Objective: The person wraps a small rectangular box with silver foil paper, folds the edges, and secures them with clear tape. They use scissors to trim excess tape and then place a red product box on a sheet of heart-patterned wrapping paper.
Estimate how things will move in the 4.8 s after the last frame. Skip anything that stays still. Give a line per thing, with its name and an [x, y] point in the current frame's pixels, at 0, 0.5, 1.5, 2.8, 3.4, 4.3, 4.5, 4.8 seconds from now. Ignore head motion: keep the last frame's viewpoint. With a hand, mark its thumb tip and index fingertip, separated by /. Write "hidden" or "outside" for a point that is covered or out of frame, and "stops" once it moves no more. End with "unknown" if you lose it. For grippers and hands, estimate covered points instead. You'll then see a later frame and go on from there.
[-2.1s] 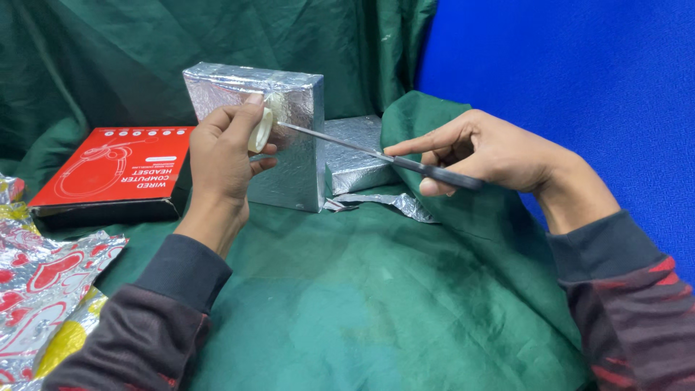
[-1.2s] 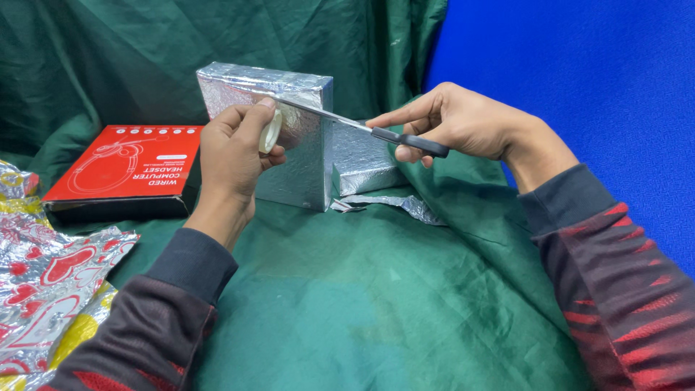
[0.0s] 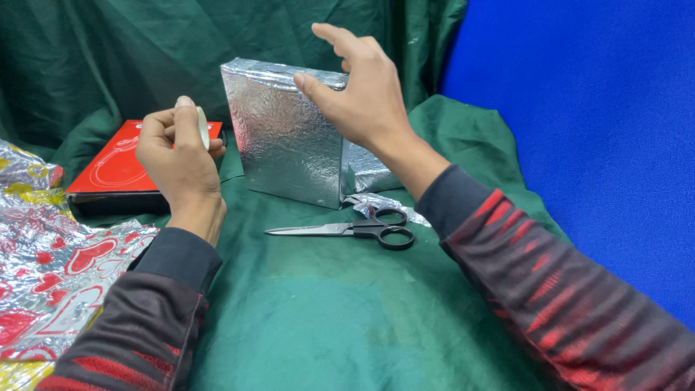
silver foil-wrapped box: [288, 135] [303, 139] [281, 152] [295, 161] [309, 168] stops
roll of clear tape: [202, 128] [181, 113] [188, 114] [195, 70] [272, 62] [320, 96] [323, 102] [323, 108]
left hand: [181, 97]/[193, 115] [171, 97]/[161, 90] [161, 86]/[183, 84] [177, 30]/[167, 24] [289, 72]/[251, 17] [323, 95]/[313, 65] [320, 96]/[312, 74] [304, 96]/[308, 83]
right hand: [302, 82]/[319, 29] [343, 98]/[370, 55] [310, 163]/[318, 83] [318, 125]/[349, 43] [315, 126]/[324, 97] [321, 135]/[324, 103] [318, 138]/[326, 108] [320, 145]/[323, 114]

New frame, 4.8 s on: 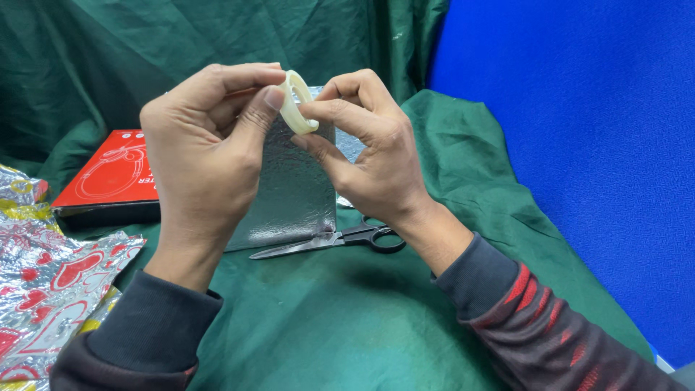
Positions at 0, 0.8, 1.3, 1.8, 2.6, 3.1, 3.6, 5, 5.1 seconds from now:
silver foil-wrapped box: [278, 174] [278, 174] [278, 174] [278, 174] [286, 168] [295, 186] [296, 186] [290, 154] [291, 150]
roll of clear tape: [298, 102] [306, 116] [307, 114] [314, 160] [326, 171] [332, 199] [335, 198] [322, 181] [323, 185]
left hand: [275, 90]/[278, 76] [253, 66]/[249, 69] [249, 64]/[243, 67] [166, 10]/[161, 15] [293, 194]/[281, 69] [299, 206]/[304, 110] [294, 210]/[299, 155] [287, 182]/[275, 136] [287, 178]/[273, 133]
right hand: [298, 142]/[298, 109] [282, 126]/[311, 145] [286, 114]/[279, 101] [294, 125]/[289, 125] [321, 128]/[312, 140] [319, 166]/[315, 178] [317, 166]/[314, 179] [307, 149]/[312, 178] [308, 154]/[317, 184]

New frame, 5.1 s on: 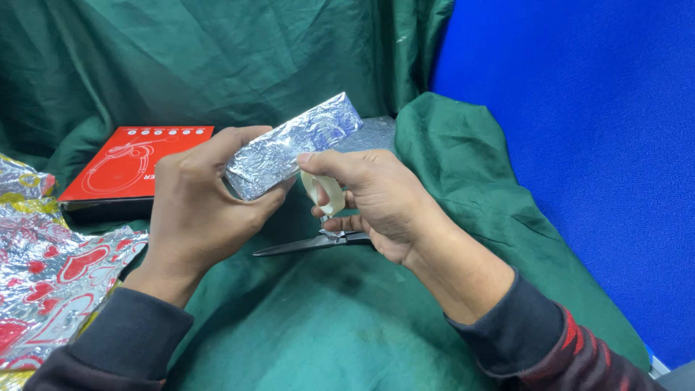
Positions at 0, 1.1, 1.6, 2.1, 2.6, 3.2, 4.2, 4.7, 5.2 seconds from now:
black-handled scissors: [335, 239] [335, 239] [335, 239] [335, 239] [335, 239] [335, 239] [355, 267] [381, 146] [352, 138]
roll of clear tape: [323, 189] [308, 153] [306, 145] [304, 146] [293, 138] [280, 137] [255, 139] stops
left hand: [286, 181]/[272, 136] [283, 97]/[280, 89] [296, 102]/[272, 83] [296, 107]/[271, 84] [265, 82]/[224, 63] [275, 110]/[264, 134] [248, 116]/[251, 130] stops
right hand: [308, 157]/[316, 188] [310, 123]/[296, 153] [314, 123]/[303, 164] [310, 130]/[302, 167] [303, 135]/[287, 156] [292, 155]/[279, 140] [406, 274]/[377, 260] [417, 178]/[382, 145] [383, 168]/[353, 136]

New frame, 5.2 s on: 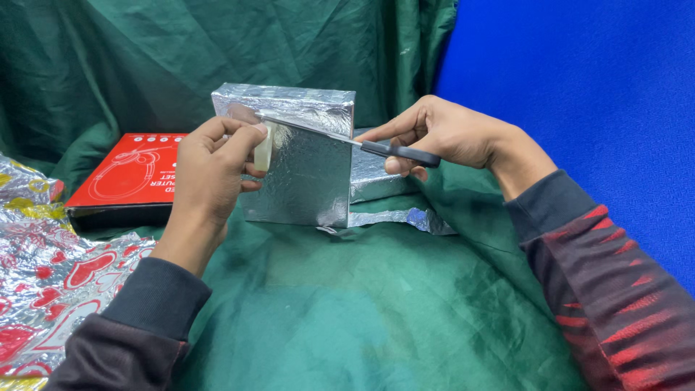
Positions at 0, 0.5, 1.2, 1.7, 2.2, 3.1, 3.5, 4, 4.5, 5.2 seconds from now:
silver foil-wrapped box: [289, 156] [289, 156] [288, 155] [288, 154] [323, 131] [357, 153] [357, 153] [381, 140] stops
black-handled scissors: [358, 144] [347, 229] [327, 266] stops
roll of clear tape: [263, 148] [179, 130] [188, 147] [199, 154] [201, 155] [214, 169] [220, 172] [227, 175] [233, 182] [248, 196]
left hand: [259, 129]/[263, 136] [164, 117]/[168, 119] [184, 133]/[160, 130] [198, 141]/[170, 137] [198, 142]/[169, 140] [211, 158]/[188, 151] [218, 162]/[198, 155] [227, 167]/[205, 157] [235, 174]/[214, 163] [255, 189]/[230, 177]
right hand: [387, 173]/[359, 143] [389, 250]/[357, 225] [277, 117]/[277, 61] [270, 116]/[286, 75] [353, 127]/[355, 142] [440, 139]/[438, 151] [418, 139]/[408, 117] [390, 175]/[389, 143] [336, 230]/[328, 213] [430, 175]/[429, 167]

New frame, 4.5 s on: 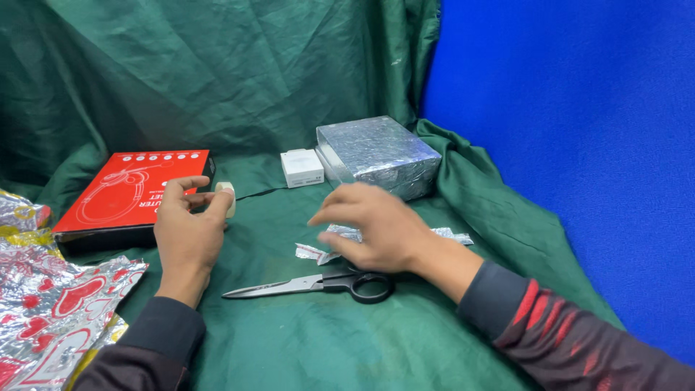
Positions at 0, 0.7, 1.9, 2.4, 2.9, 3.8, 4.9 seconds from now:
roll of clear tape: [226, 200] [242, 211] [308, 210] [373, 147] [369, 150] [359, 158] [359, 158]
red headset box: [132, 198] [132, 198] [144, 184] [233, 181] [274, 183] [286, 150] [252, 214]
silver wrapping sheet with red hearts: [59, 310] [59, 310] [59, 310] [59, 310] [59, 310] [59, 310] [1, 275]
left hand: [229, 190]/[209, 180] [250, 204]/[226, 193] [201, 190]/[170, 170] [108, 160]/[147, 184] [167, 129]/[219, 125] [316, 193]/[306, 126] outside
right hand: [330, 244]/[322, 227] [423, 185]/[422, 176] [313, 221]/[311, 212] [380, 153]/[379, 141] [331, 136]/[347, 98] [329, 153]/[327, 124] [156, 337]/[133, 280]

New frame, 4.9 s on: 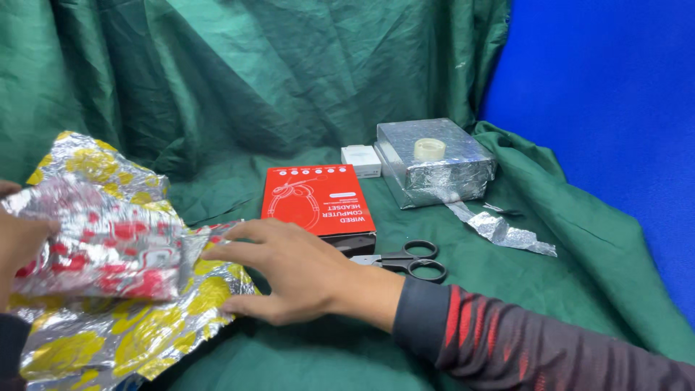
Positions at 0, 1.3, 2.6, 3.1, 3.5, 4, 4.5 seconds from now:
silver wrapping sheet with red hearts: [98, 244] [104, 156] [40, 146] [37, 153] [58, 127] [136, 139] [186, 166]
yellow-patterned foil wrapping sheet: [119, 310] hidden hidden hidden [112, 210] [41, 166] [59, 174]
red floral foil wrapping sheet: [223, 231] [112, 263] [177, 208] [228, 189] [222, 222] [213, 186] [250, 199]
left hand: [63, 220]/[18, 202] [37, 174]/[30, 167] [13, 212]/outside [15, 205]/outside [23, 189]/outside [136, 213]/[124, 182] [146, 243]/[146, 231]
right hand: [232, 309]/[214, 257] [200, 282]/[199, 256] [208, 241]/[227, 193] [316, 143]/[313, 142] [219, 299]/[197, 245] [250, 201]/[230, 180] [214, 251]/[171, 180]

